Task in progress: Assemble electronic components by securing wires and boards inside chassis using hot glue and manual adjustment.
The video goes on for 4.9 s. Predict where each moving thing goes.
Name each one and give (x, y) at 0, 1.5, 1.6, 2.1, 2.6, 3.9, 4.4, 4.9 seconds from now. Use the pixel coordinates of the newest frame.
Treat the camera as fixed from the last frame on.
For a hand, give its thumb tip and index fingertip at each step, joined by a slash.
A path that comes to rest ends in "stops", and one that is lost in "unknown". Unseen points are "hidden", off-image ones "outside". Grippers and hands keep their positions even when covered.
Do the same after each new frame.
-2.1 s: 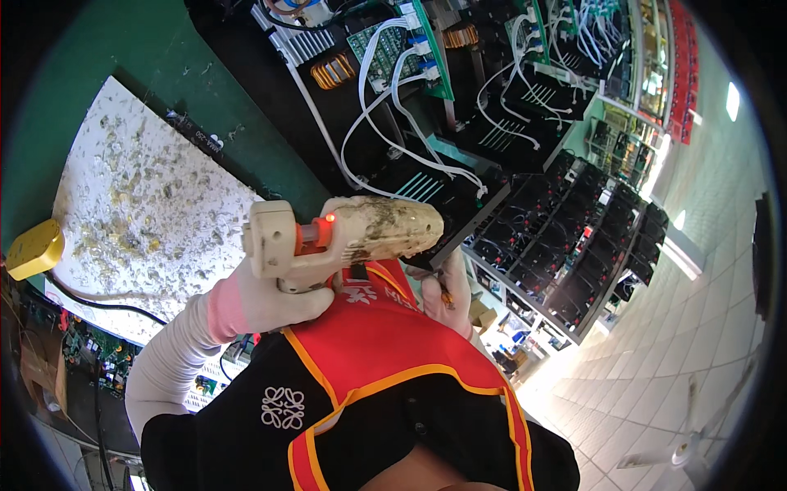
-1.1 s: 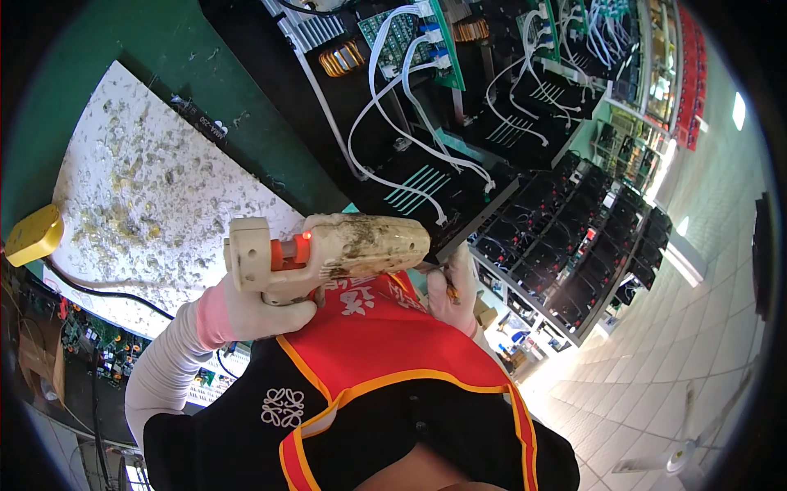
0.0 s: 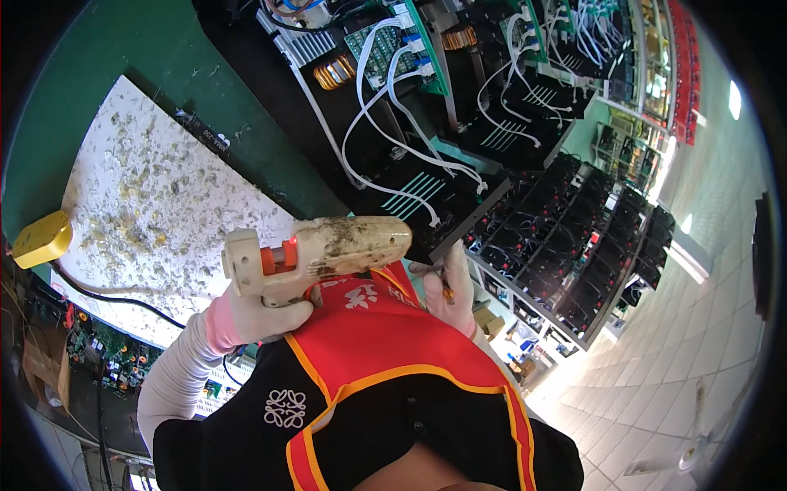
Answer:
white hot glue gun: (307, 255) (246, 258) (228, 280) (325, 354) (464, 293) (489, 30) (481, 29) (510, 55)
small orange-handled screwdriver: (446, 291) (439, 272) (441, 265) (510, 226) (547, 155) (530, 117) stops
open black chassis with circuit board: (369, 104) (371, 100) (372, 98) (364, 68) stops
open black chassis with circuit board: (496, 80) (496, 80) (496, 80) (496, 80) (496, 80) (507, 58) stops
left hand: (304, 309)/(317, 283) (282, 313)/(289, 269) (273, 328)/(273, 272) (363, 344)/(339, 303) (490, 290)/(464, 238) (496, 57)/(483, 52) (490, 61)/(479, 60) (511, 90)/(498, 97)
right hand: (430, 270)/(446, 225) (424, 255)/(433, 215) (427, 250)/(434, 214) (501, 205)/(506, 198) (541, 142)/(553, 125) (530, 114)/(534, 112) stops

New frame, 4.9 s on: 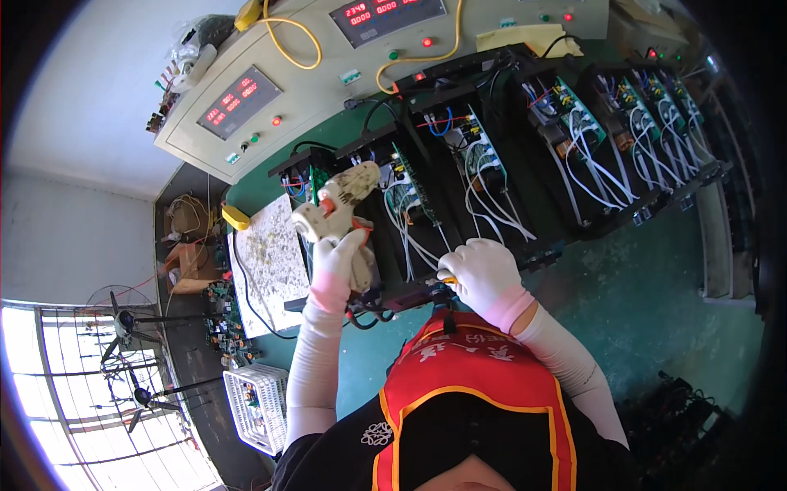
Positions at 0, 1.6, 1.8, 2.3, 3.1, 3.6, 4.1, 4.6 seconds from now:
white hot glue gun: (336, 209) (359, 227) (358, 230) (352, 239) (359, 234) stops
small orange-handled screwdriver: (446, 280) (470, 220) stops
left hand: (357, 233)/(366, 243) (376, 252)/(383, 251) (377, 256)/(383, 253) (372, 267)/(374, 258) (376, 266)/(372, 248) (376, 273)/(369, 250) stops
right hand: (445, 275)/(453, 268) (474, 226)/(478, 217) stops

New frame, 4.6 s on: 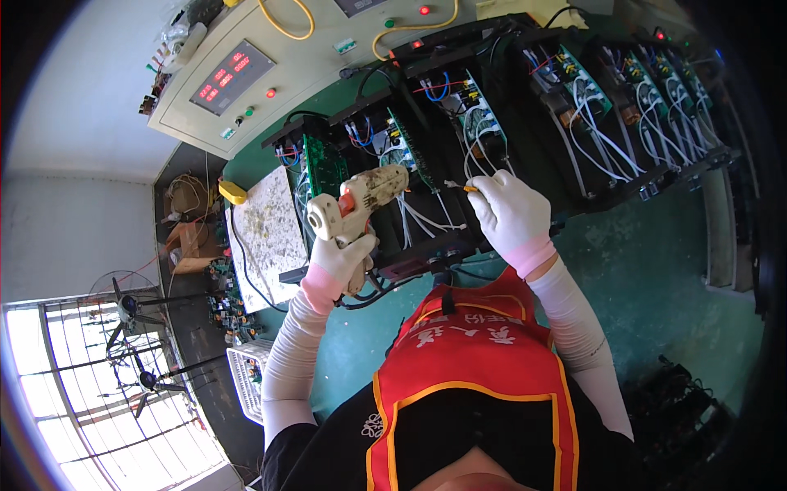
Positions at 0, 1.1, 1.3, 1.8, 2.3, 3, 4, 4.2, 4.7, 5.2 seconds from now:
white hot glue gun: (355, 205) (230, 272) (237, 272) (276, 275) (214, 298) (376, 266) (386, 286) (379, 290) (374, 252) (395, 239)
small orange-handled screwdriver: (467, 188) (420, 314) (397, 288) (401, 308) (406, 331) (500, 284) (544, 329) (483, 373) (454, 379) (439, 379)
open black chassis with circuit board: (310, 188) (310, 188) (300, 212) (322, 209) (312, 212) stops
open black chassis with circuit board: (403, 190) (403, 190) (403, 190) (403, 190) (403, 190) (404, 189) (436, 216) (413, 223) (410, 216) (415, 206)
left hand: (372, 240)/(364, 216) (235, 298)/(258, 270) (242, 290)/(264, 267) (277, 289)/(297, 272) (224, 310)/(238, 288) (375, 295)/(386, 307) (370, 324)/(378, 314) (361, 323)/(384, 304) (351, 279)/(359, 289) (379, 263)/(369, 281)
right hand: (471, 194)/(478, 188) (409, 309)/(411, 288) (395, 284)/(398, 253) (397, 276)/(393, 251) (403, 315)/(399, 301) (487, 262)/(489, 250) (536, 308)/(538, 294) (484, 345)/(489, 330) (463, 355)/(470, 334) (457, 357)/(466, 325)

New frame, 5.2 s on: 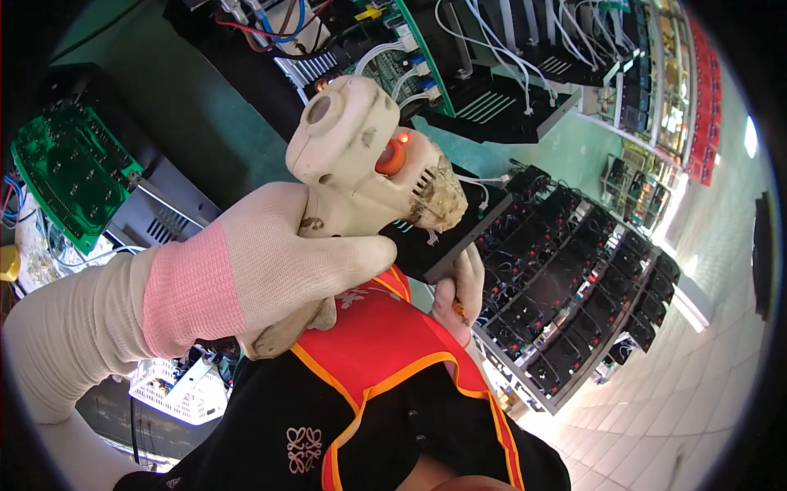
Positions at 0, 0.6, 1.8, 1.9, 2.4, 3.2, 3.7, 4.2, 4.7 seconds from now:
white hot glue gun: (369, 178) (349, 192) (318, 223) (322, 223) (314, 225) (342, 203) (332, 219) (336, 217) (322, 229)
small orange-handled screwdriver: (460, 311) (437, 319) stops
open black chassis with circuit board: (375, 92) (376, 109) (364, 119) stops
left hand: (393, 251)/(354, 279) (373, 250)/(346, 281) (330, 281)/(327, 280) (335, 275)/(331, 280) (324, 291)/(316, 307) (357, 262)/(344, 279) (347, 282)/(335, 293) (349, 285)/(334, 297) (335, 292)/(323, 300)
right hand: (449, 272)/(453, 237) (412, 288)/(426, 249) (412, 285)/(435, 241) (412, 287)/(436, 242) (406, 289)/(418, 256) (402, 293)/(423, 242) (403, 295)/(426, 244) stops

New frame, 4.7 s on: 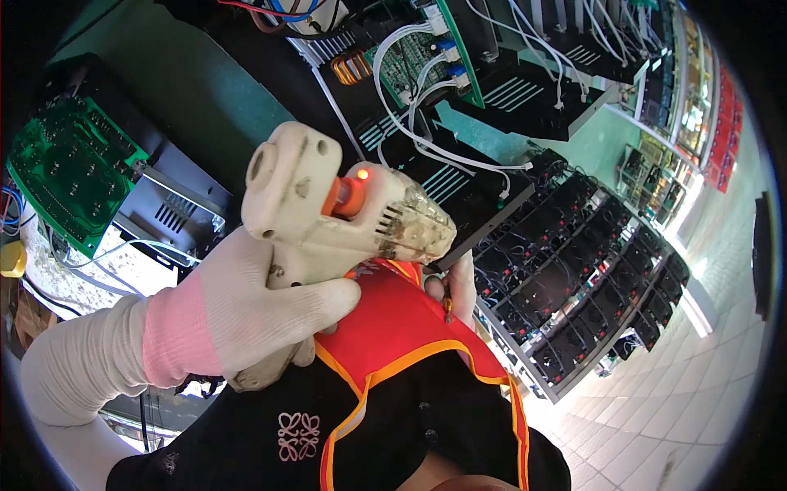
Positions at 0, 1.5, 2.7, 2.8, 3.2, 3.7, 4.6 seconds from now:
white hot glue gun: (338, 221) (322, 222) (324, 217) (313, 216) (157, 380) (274, 445) (373, 393)
small orange-handled screwdriver: (448, 306) (446, 302) (448, 292) (477, 279) (427, 207) (356, 117) (541, 57)
open black chassis with circuit board: (385, 98) (388, 99) (409, 119) (402, 116) (441, 107) outside outside
open black chassis with circuit board: (524, 59) (524, 59) (524, 59) (524, 59) (524, 59) (524, 59) outside
left hand: (351, 290)/(337, 292) (341, 292)/(327, 289) (337, 297)/(320, 271) (327, 299)/(315, 257) (292, 476)/(196, 310) (339, 457)/(303, 388) (409, 388)/(425, 289)
right hand: (420, 282)/(438, 231) (421, 281)/(441, 227) (428, 268)/(447, 222) (458, 252)/(459, 218) (413, 150)/(400, 140) (335, 112)/(313, 114) (538, 38)/(508, 35)

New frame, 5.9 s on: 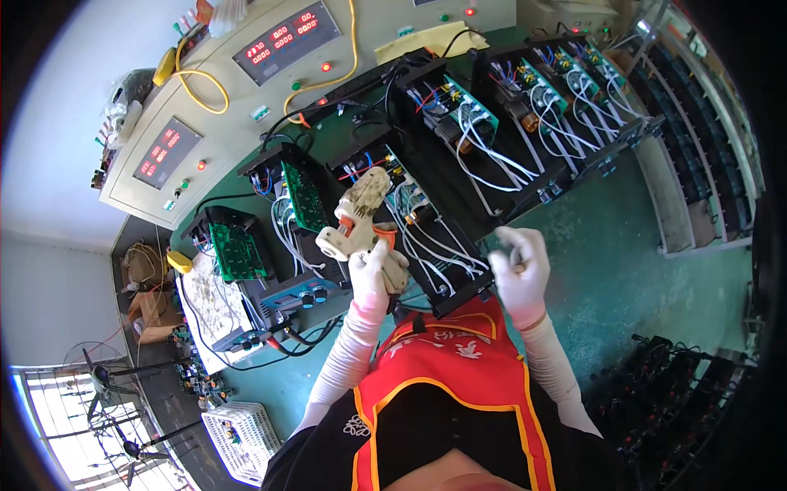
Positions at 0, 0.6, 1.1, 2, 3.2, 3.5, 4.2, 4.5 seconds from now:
white hot glue gun: (359, 223) (359, 217) (358, 218) (368, 244) (362, 254) (370, 255) stops
left hand: (381, 240)/(392, 233) (383, 237)/(394, 232) (384, 236)/(395, 241) (389, 267)/(396, 263) (387, 278)/(393, 272) (392, 281)/(396, 274) (393, 280)/(397, 276) (392, 283)/(400, 279)
right hand: (498, 251)/(501, 234) (462, 258)/(466, 249) stops

